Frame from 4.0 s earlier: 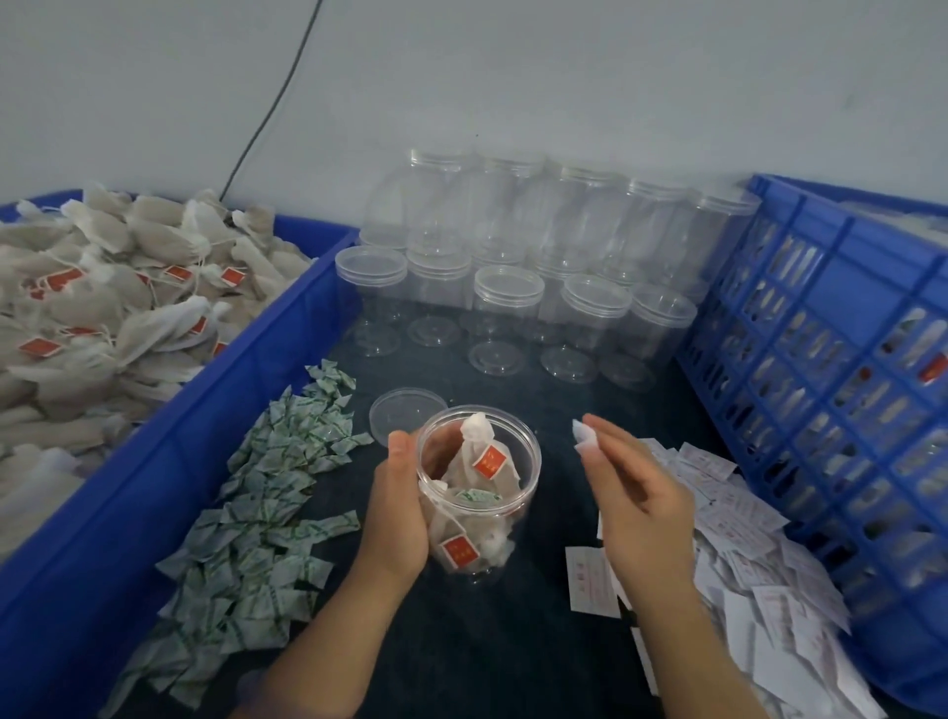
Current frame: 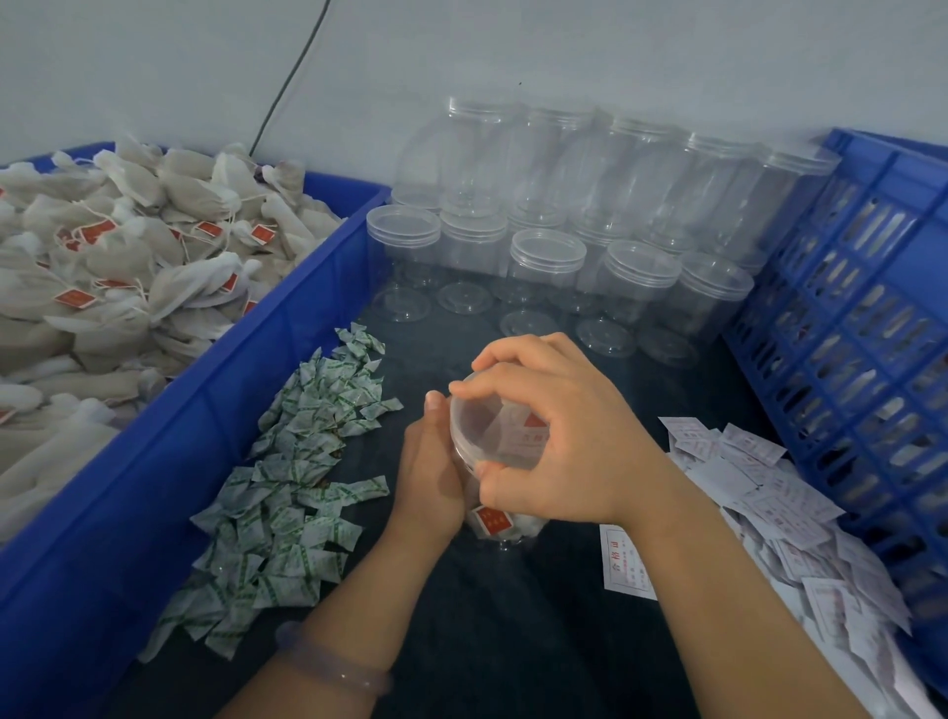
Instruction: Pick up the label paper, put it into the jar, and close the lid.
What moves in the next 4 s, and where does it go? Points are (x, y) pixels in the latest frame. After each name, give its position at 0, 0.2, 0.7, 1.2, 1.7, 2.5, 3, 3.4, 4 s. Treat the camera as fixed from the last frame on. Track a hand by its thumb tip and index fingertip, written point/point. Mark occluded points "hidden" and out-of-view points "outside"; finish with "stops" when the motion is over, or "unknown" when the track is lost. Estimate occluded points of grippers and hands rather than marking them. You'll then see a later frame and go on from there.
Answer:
clear plastic jar: (501, 471) (502, 473) (502, 481) (501, 481) (501, 478) (500, 474) (508, 485) (534, 481) (534, 466)
clear round plastic lid: (505, 420) (505, 416) (505, 424) (501, 423) (504, 419) (507, 419) (511, 425) (541, 413) (535, 414)
white paper label: (517, 437) (517, 435) hidden hidden hidden hidden hidden (552, 432) (542, 428)
left hand: (453, 377)/(507, 399) (441, 382)/(509, 410) (439, 384)/(510, 399) (427, 383)/(503, 412) (437, 383)/(507, 420) (431, 388)/(492, 428) (431, 382)/(508, 422) (492, 397)/(551, 393) (566, 506)/(538, 395)
right hand: (476, 471)/(443, 395) (453, 461)/(444, 391) (445, 453)/(442, 383) (434, 435)/(440, 382) (426, 457)/(436, 361) (461, 480)/(481, 366) (431, 457)/(449, 355) (487, 472)/(482, 374) (467, 447)/(476, 368)

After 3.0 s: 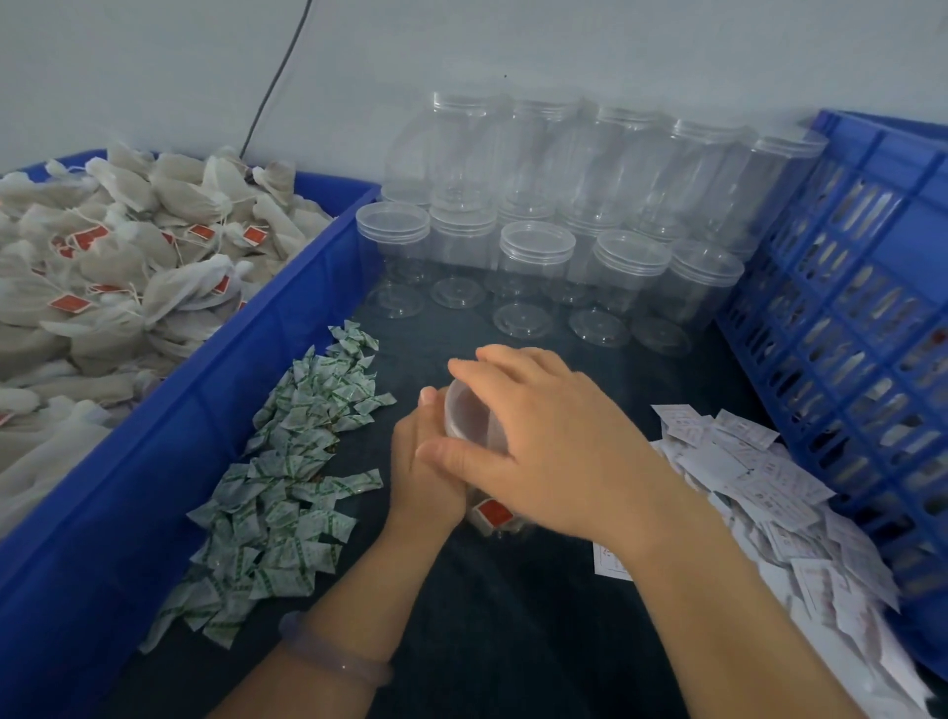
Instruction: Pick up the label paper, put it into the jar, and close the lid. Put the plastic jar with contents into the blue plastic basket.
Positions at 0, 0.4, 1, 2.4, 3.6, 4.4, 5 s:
clear plastic jar: (496, 474) (519, 468) (522, 455) (521, 442) outside hidden hidden
clear round plastic lid: (498, 415) (526, 403) (523, 404) (528, 395) outside hidden hidden
left hand: (418, 376)/(494, 413) (473, 388)/(537, 382) (555, 494)/(525, 385) (561, 439)/(555, 395) outside outside outside
right hand: (415, 448)/(435, 348) (471, 460)/(466, 365) (453, 438)/(462, 360) (461, 399)/(502, 373) outside outside outside

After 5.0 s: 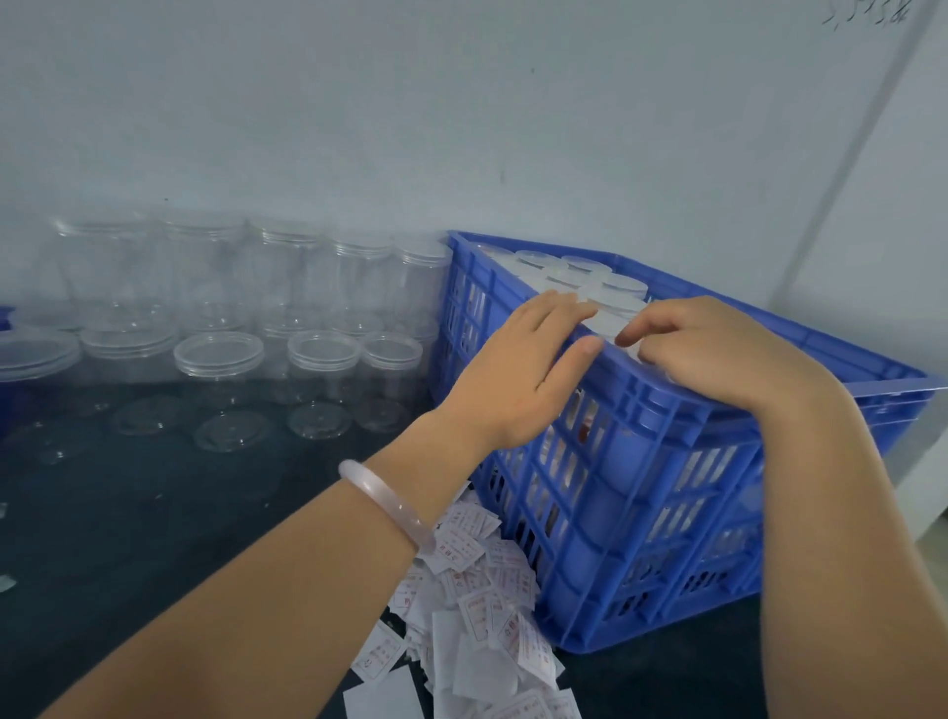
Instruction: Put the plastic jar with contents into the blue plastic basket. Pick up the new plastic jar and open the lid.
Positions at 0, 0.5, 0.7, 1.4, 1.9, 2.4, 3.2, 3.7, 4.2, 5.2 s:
clear plastic jar: (225, 393) (225, 393) (225, 393) (223, 390) (224, 395) (223, 400) (145, 594) (156, 577) (175, 584) (191, 581)
clear round plastic lid: (218, 353) (218, 353) (218, 353) (215, 350) (217, 349) (216, 353) (126, 534) (148, 503) (154, 515) (152, 518)
left hand: (586, 335)/(592, 313) (380, 402)/(389, 342) (294, 426)/(353, 348) (217, 418)/(219, 354) (211, 389)/(213, 333) (198, 391)/(215, 343) (164, 595)/(133, 533) (179, 516)/(138, 486) (189, 543)/(124, 464) (227, 576)/(173, 483)
right hand: (640, 343)/(605, 340) (499, 328)/(473, 335) (323, 398)/(295, 391) (209, 417)/(219, 346) (216, 375)/(226, 351) (190, 386)/(217, 360) (26, 644)/(106, 551) outside/(118, 465) outside/(120, 482) (9, 606)/(125, 466)

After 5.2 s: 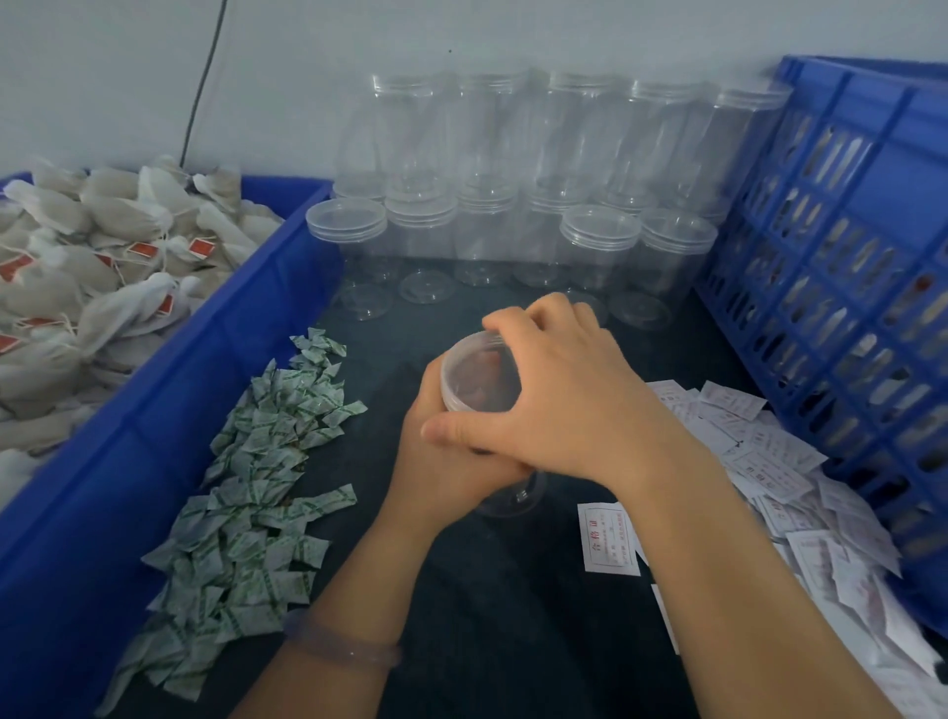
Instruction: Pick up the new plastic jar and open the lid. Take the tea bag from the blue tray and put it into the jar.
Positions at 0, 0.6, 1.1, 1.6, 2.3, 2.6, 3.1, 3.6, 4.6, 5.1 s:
clear plastic jar: (499, 440) (500, 439) (502, 444) (507, 430) (493, 427) (489, 426) (420, 429) (301, 407) (325, 426) (312, 418)
clear round plastic lid: (495, 377) (496, 376) (497, 379) (568, 299) (554, 352) (550, 369) (544, 393) stops
tea bag with red tag: hidden hidden hidden hidden hidden hidden hidden hidden (306, 399) (337, 437)
left hand: (541, 445)/(492, 347) (546, 435)/(491, 347) (530, 446)/(489, 359) (547, 449)/(493, 350) (473, 375)/(484, 350) (413, 365)/(490, 376) (319, 361)/(407, 375) (137, 225)/(107, 176) (313, 365)/(329, 320) (87, 387)/(78, 374)
right hand: (415, 431)/(462, 324) (419, 434)/(455, 314) (459, 427)/(434, 320) (599, 226)/(557, 262) (557, 308)/(472, 350) (548, 343)/(466, 391) (485, 319)/(390, 370) (347, 323)/(274, 370) (371, 369)/(307, 400) (366, 372)/(315, 380)

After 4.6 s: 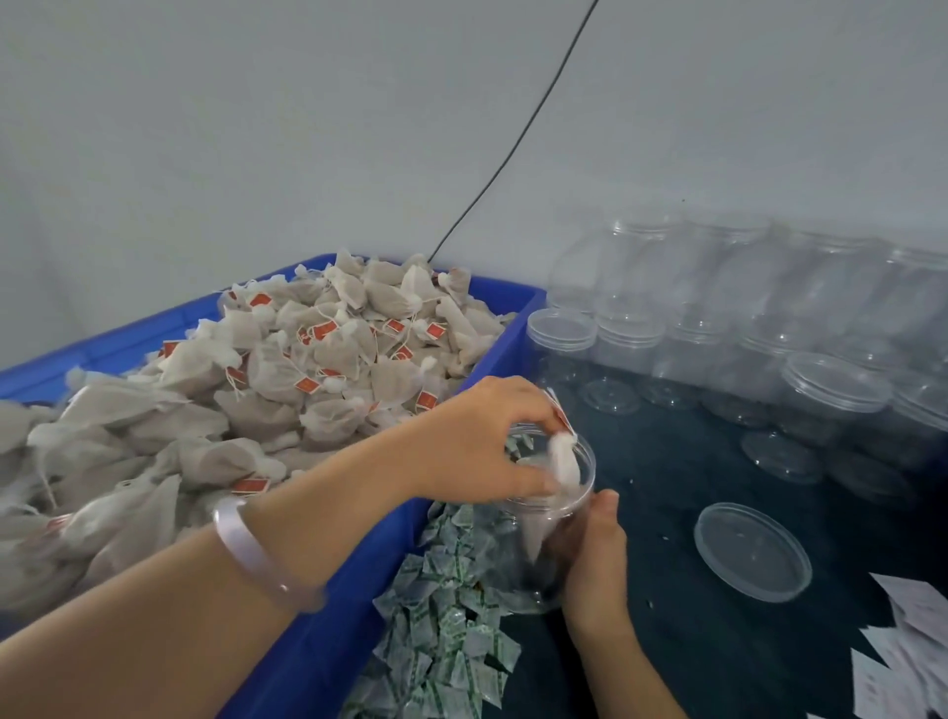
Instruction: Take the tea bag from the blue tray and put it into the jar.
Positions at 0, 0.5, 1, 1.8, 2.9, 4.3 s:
clear plastic jar: (539, 526) (530, 516) (525, 520) stops
tea bag with red tag: (550, 504) (549, 541) (547, 542) (546, 542) (547, 541) (555, 528)
tea bag with red tag: hidden hidden (525, 416) (501, 543) (499, 543) hidden
left hand: (562, 474)/(583, 437) (348, 431)/(341, 418) (545, 397)/(535, 381) (356, 418)/(363, 392) (402, 432)/(397, 420) (301, 395)/(281, 358)
right hand: (593, 485)/(525, 495) (598, 490)/(528, 476) (595, 487)/(528, 495) (587, 474)/(527, 499) (588, 472)/(527, 494) (584, 484)/(522, 490)

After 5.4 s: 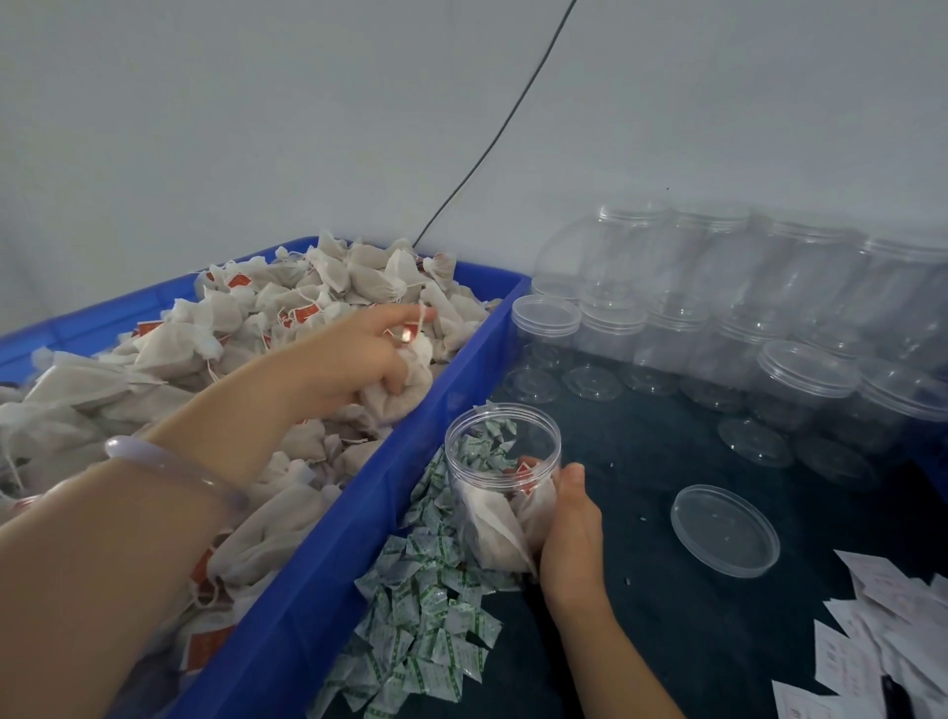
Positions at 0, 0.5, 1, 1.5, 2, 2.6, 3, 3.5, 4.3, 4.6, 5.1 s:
clear plastic jar: (504, 494) (504, 498) (502, 494) (501, 494) (501, 495) (513, 497) (578, 498) (631, 593) (636, 573) (646, 583) (644, 568)
tea bag with red tag: (495, 528) (492, 544) (492, 545) (490, 546) (491, 547) hidden hidden hidden hidden hidden hidden
tea bag with red tag: (397, 374) (507, 504) (507, 494) (505, 494) (507, 496) hidden hidden hidden hidden hidden hidden
tea bag with red tag: hidden hidden hidden hidden (413, 343) (518, 509) (583, 511) (657, 602) (656, 582) (662, 589) (664, 583)
small green and white desiccant packet: hidden hidden hidden hidden hidden hidden hidden hidden (581, 424) (696, 510) (598, 550)
left hand: (399, 384)/(450, 326) (525, 475)/(529, 456) (393, 416)/(399, 397) (372, 400)/(379, 391) (405, 299)/(409, 273) (551, 456)/(546, 465) (617, 449)/(620, 439) (520, 485)/(515, 474) (590, 424)/(595, 399) (694, 518)/(728, 511) (630, 457)/(652, 433)
right hand: (560, 460)/(506, 471) (564, 466)/(506, 481) (561, 465)/(506, 471) (562, 468)/(506, 472) (563, 469)/(505, 472) (572, 472)/(516, 474) (650, 473)/(581, 486) (720, 560)/(634, 575) (742, 556)/(646, 563) (747, 557)/(643, 558) (735, 554)/(647, 539)

